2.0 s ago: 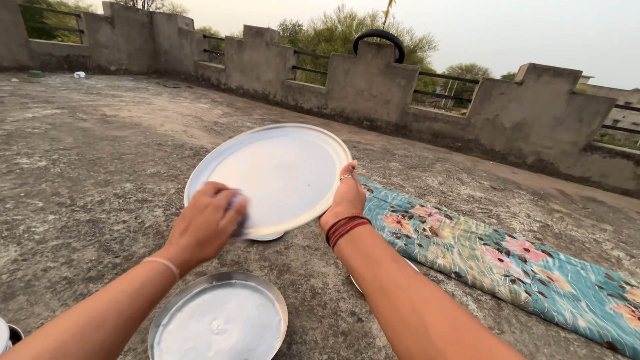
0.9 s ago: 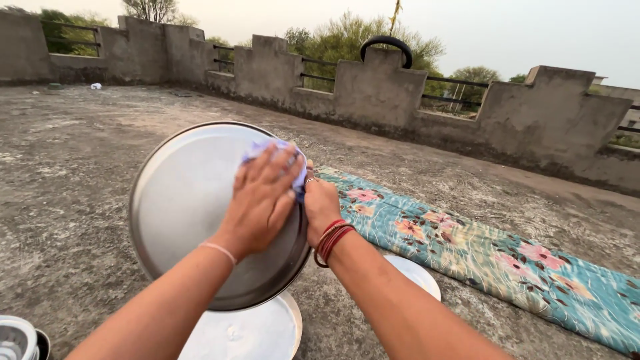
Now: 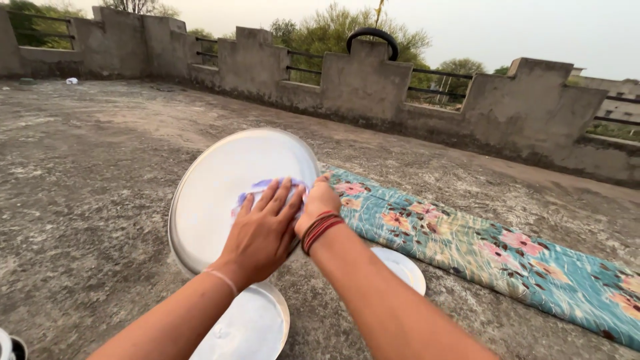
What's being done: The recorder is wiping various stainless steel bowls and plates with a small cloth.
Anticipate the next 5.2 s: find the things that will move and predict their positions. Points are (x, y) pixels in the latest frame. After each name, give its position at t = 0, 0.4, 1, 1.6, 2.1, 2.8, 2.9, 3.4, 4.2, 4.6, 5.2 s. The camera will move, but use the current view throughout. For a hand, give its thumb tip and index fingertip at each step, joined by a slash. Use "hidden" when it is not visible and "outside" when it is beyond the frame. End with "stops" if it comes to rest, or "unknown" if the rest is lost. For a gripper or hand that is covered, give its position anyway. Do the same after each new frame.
large flat steel plate: (243, 203) (239, 241) (265, 175) (354, 235) (453, 263) (486, 308) (483, 309) (487, 308) (506, 330) stops
small lavender cloth: (268, 195) (222, 167) (251, 204) (347, 198) (426, 297) outside (457, 359) (457, 358) (471, 320) (436, 286) (258, 276)
left hand: (296, 222)/(299, 188) (256, 175)/(233, 144) (268, 223)/(264, 192) (345, 171)/(339, 174) (417, 269)/(412, 267) (462, 331)/(455, 329) (461, 332)/(455, 329) (464, 326)/(452, 330) (483, 321)/(464, 324) (447, 287)/(431, 291) (265, 304)/(258, 281)
right hand: (329, 177)/(312, 188) (304, 171)/(297, 200) (356, 179)/(336, 196) (378, 196)/(386, 203) (462, 287)/(459, 285) (498, 351)/(479, 333) (496, 354)/(477, 335) (492, 350)/(470, 329) (486, 357)/(476, 321) (442, 314)/(439, 283) (264, 305)/(270, 263)

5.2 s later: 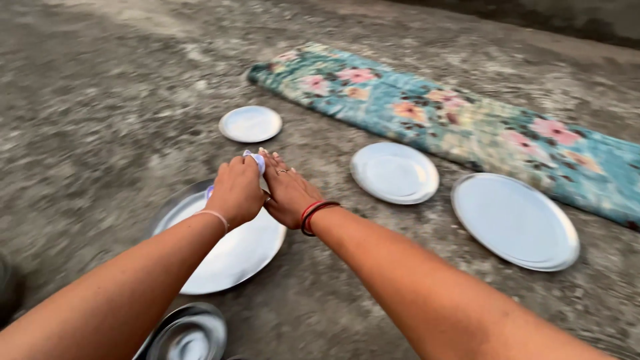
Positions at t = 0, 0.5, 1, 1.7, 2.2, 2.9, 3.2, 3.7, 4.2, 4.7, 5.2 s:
small lavender cloth: (252, 164) (202, 215) (236, 226) (247, 223) (271, 197) (343, 116) (384, 102) (606, 176) outside outside outside
deep-rimmed steel tray: (220, 238) (220, 238) (220, 238) (212, 227) (233, 221) (301, 182) (385, 159) (499, 158) (597, 154) (616, 167) (623, 185)
left hand: (262, 191)/(253, 170) (204, 217)/(197, 198) (235, 230)/(237, 217) (251, 237)/(246, 220) (268, 227)/(274, 203) (354, 135)/(334, 111) (396, 118)/(365, 102) (612, 223)/(628, 184) outside outside outside
right hand: (260, 192)/(262, 150) (217, 244)/(228, 202) (248, 243)/(252, 209) (277, 223)/(285, 213) (296, 194)/(305, 199) (415, 153)/(417, 167) (529, 145)/(519, 158) outside/(626, 179) outside outside outside

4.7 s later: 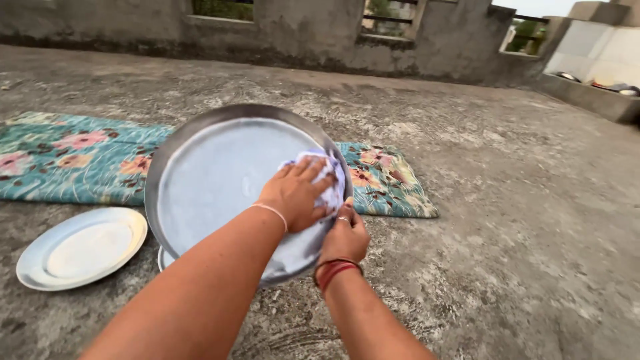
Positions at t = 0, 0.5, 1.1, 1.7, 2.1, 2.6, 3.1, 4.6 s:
small lavender cloth: (322, 180) (261, 215) (219, 159) (311, 237) (268, 167) (311, 195) (267, 264) (251, 194)
deep-rimmed steel tray: (248, 192) (256, 206) (232, 227) (249, 204) (209, 231) (213, 239) (281, 206) (286, 225)
left hand: (328, 209)/(333, 177) (275, 243)/(270, 206) (235, 180)/(220, 164) (296, 268)/(311, 249) (276, 187)/(259, 153) (312, 196)/(307, 179) (249, 262)/(270, 266) (241, 207)/(232, 198)
right hand: (352, 202)/(338, 207) (353, 208)/(345, 215) (342, 205)/(336, 207) (356, 206)/(343, 216) (329, 197)/(321, 204) (338, 190)/(326, 203) (391, 204)/(380, 214) (390, 206)/(376, 211)

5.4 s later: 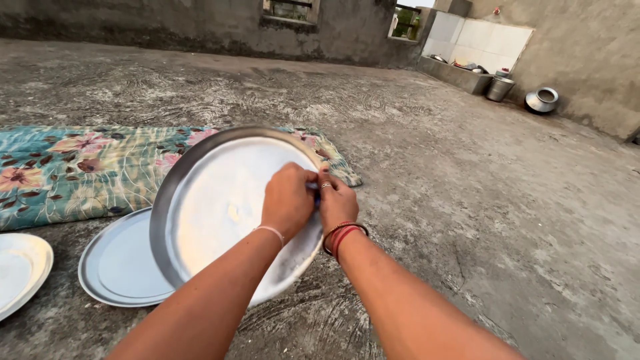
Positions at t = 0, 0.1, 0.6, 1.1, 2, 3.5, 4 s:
small lavender cloth: (313, 188) (308, 174) (223, 168) (304, 250) (227, 194) (339, 237) hidden
deep-rimmed steel tray: (240, 214) (240, 226) (277, 201) (299, 196) (282, 204) (284, 212) (291, 195)
left hand: (310, 185)/(317, 180) (301, 176)/(308, 167) (214, 179)/(214, 167) (305, 244)/(296, 247) (223, 203)/(215, 195) (330, 241)/(349, 222) (236, 225)/(231, 218)
right hand: (325, 171)/(321, 175) (319, 173)/(315, 178) (360, 160)/(346, 170) (379, 176)/(373, 184) (364, 170)/(349, 178) (359, 173)/(351, 184) (374, 174)/(366, 187)

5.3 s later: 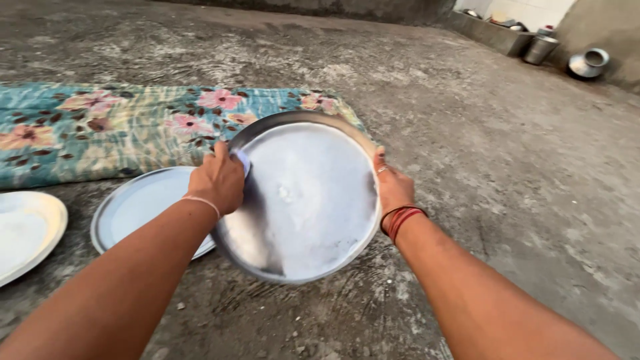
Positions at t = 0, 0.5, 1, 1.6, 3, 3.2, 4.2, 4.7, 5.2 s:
small lavender cloth: (240, 162) (304, 248) (327, 229) (339, 236) outside outside outside outside outside
deep-rimmed steel tray: (295, 195) (291, 185) (323, 179) (330, 182) hidden hidden (329, 194) stops
medium wide-rimmed steel plate: (16, 234) (16, 234) (16, 234) (16, 234) (16, 234) (16, 234) outside outside outside
left hand: (235, 188)/(228, 170) (301, 248)/(296, 247) (313, 228)/(326, 221) (328, 243)/(337, 225) outside outside outside outside outside
right hand: (376, 152)/(365, 170) (374, 170)/(367, 189) (377, 186)/(372, 186) (351, 219)/(358, 204) (6, 301)/outside outside outside outside outside

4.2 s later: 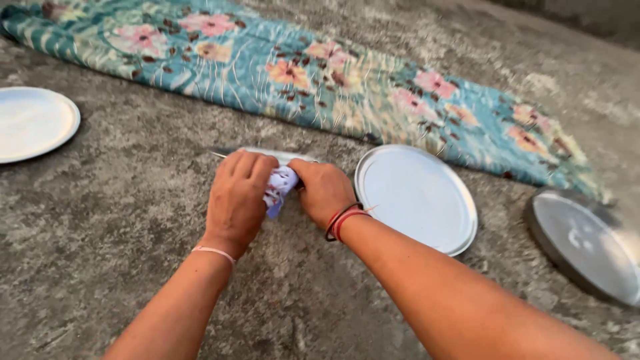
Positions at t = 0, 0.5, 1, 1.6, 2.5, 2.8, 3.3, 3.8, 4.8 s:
small lavender cloth: (279, 188) (273, 141) (347, 135) (399, 201) (435, 194) (406, 125) (281, 141) (363, 143) (431, 198)
medium wide-rimmed steel plate: (272, 160) (259, 202) (255, 192) (252, 146) (289, 130) (287, 179) (310, 129) (317, 139) (294, 121)
left hand: (269, 179)/(274, 167) (264, 145)/(248, 110) (362, 160)/(359, 104) (399, 224)/(418, 164) (431, 222)/(452, 173) (408, 143)/(402, 92) (303, 149)/(262, 139) (346, 152)/(355, 132) (433, 216)/(431, 175)
right hand: (299, 183)/(293, 175) (294, 158)/(300, 152) (372, 87)/(344, 133) (397, 97)/(366, 124) (417, 101)/(389, 108) (422, 78)/(385, 103) (405, 93)/(392, 100) (385, 99)/(387, 94) (434, 82)/(410, 97)

